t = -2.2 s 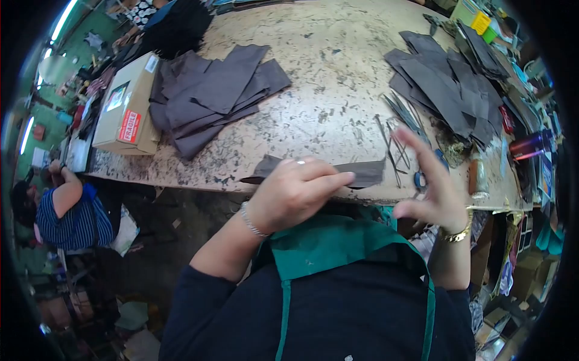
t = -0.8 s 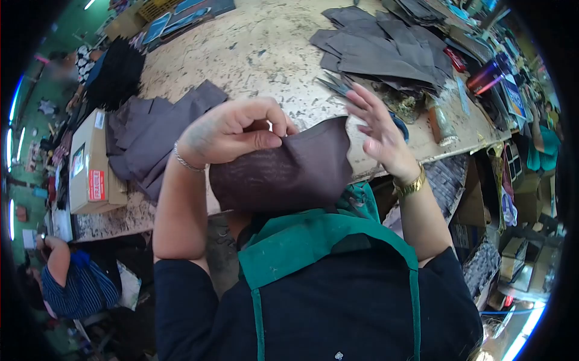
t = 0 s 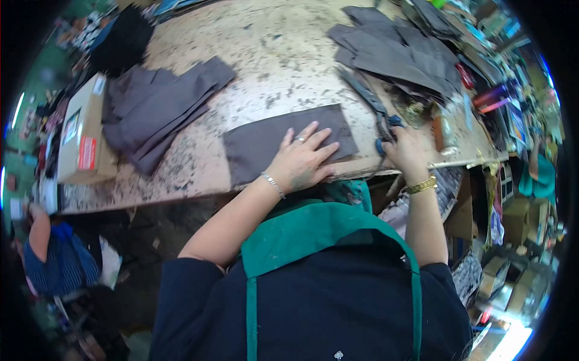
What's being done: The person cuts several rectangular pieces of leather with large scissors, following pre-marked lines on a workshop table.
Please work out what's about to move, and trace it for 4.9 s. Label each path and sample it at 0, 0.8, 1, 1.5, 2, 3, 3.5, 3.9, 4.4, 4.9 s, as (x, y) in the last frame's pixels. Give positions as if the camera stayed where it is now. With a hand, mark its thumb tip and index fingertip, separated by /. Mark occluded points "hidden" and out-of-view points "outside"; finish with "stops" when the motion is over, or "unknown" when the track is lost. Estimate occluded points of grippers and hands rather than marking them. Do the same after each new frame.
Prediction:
large blue-handled scissors: (377, 108) (377, 146) (375, 177) (367, 180) (365, 182) (363, 172) (364, 172) (362, 171) stops
dark brown rectangular leather piece: (285, 143) (278, 137) (279, 137) (280, 138) (279, 138) (285, 148) (285, 149) (288, 156) stops
left hand: (329, 171)/(334, 145) (313, 147)/(320, 134) (314, 147)/(322, 133) (316, 153)/(330, 139) (316, 153)/(329, 139) (319, 165)/(335, 153) (319, 167)/(334, 155) (322, 174)/(335, 162) stops
right hand: (388, 143)/(395, 133) (384, 186)/(379, 186) (383, 218)/(378, 219) (369, 219)/(372, 223) (366, 221)/(377, 226) (364, 208)/(368, 214) (362, 208)/(367, 214) (362, 204)/(368, 211) (360, 211)/(366, 211) (357, 207)/(365, 210)

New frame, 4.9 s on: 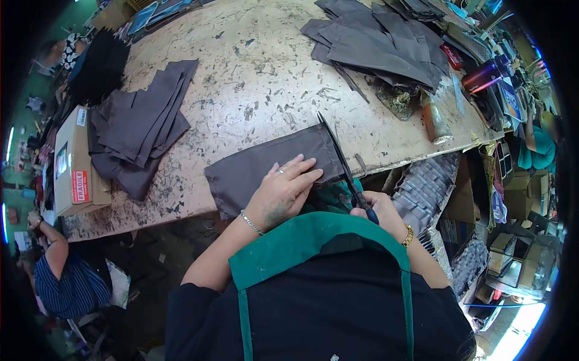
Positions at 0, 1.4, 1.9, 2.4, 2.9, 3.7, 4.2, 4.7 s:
large blue-handled scissors: (346, 173) (358, 94) stops
dark brown rectangular leather piece: (273, 169) (339, 38) (357, 39) stops
dark brown rectangular leather piece: hidden (131, 114) (137, 100) (256, 152) (259, 146) (257, 149) (258, 148) (245, 152)
left hand: (309, 185)/(319, 173) (154, 122)/(148, 118) (135, 114)/(135, 114) (291, 186)/(285, 160) (255, 192)/(243, 161) (234, 183)/(219, 161) (256, 186)/(236, 158) (264, 181)/(247, 149)
right hand: (347, 214)/(357, 213) (384, 28)/(392, 27) (331, 132)/(339, 111) (286, 107)/(293, 98) (325, 117)/(334, 100) (347, 143)/(350, 129) (384, 142)/(387, 129) (376, 131)/(380, 122)

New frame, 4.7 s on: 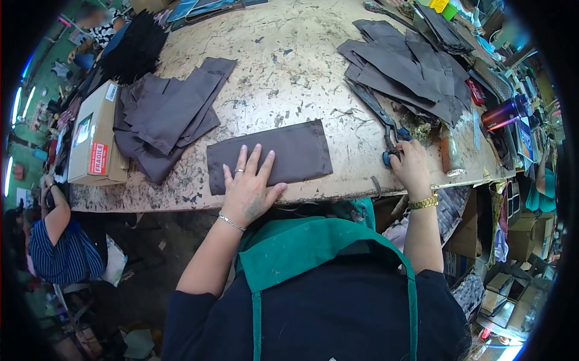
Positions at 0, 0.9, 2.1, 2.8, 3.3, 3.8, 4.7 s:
large blue-handled scissors: (385, 120) (402, 131) (385, 125) (388, 127) (388, 127) (388, 127) (392, 147)
dark brown rectangular leather piece: (271, 156) (279, 152) (293, 165) (300, 159) (319, 131) (391, 66) (391, 66)
dark brown rectangular leather piece: (179, 108) (179, 108) (179, 108) (179, 108) (179, 108) (177, 106) (272, 158)
left hand: (284, 187)/(274, 154) (310, 169)/(312, 157) (294, 140)/(289, 134) (265, 156)/(265, 133) (218, 122)/(212, 110) (180, 97)/(180, 95) (298, 179)/(302, 170)
right hand: (395, 156)/(400, 148) (411, 189)/(395, 177) (387, 147)/(395, 132) (352, 129)/(354, 125) (364, 84)/(365, 87) (425, 108)/(434, 101) (394, 180)/(402, 182)

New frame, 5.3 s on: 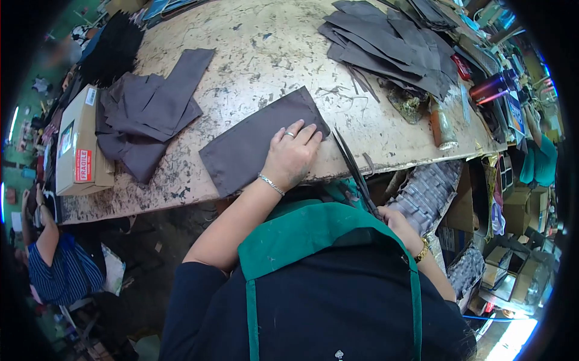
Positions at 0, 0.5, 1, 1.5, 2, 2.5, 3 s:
large blue-handled scissors: (358, 179) (358, 179) (352, 173) (352, 176) (351, 171) (351, 171) (351, 166)
dark brown rectangular leather piece: (263, 141) (265, 141) (268, 141) (268, 142) (274, 145) (273, 146) (275, 153)
left hand: (313, 148)/(318, 134) (312, 150)/(326, 135) (314, 150)/(327, 135) (313, 148)/(325, 133) (316, 156)/(330, 141) (316, 157)/(330, 142) (316, 170)/(332, 154)
right hand: (366, 229)/(373, 225) (364, 226)/(377, 225) (356, 217)/(364, 216) (357, 217)/(368, 218) (351, 209)/(357, 211) (352, 209)/(361, 213) (349, 201)/(356, 207)

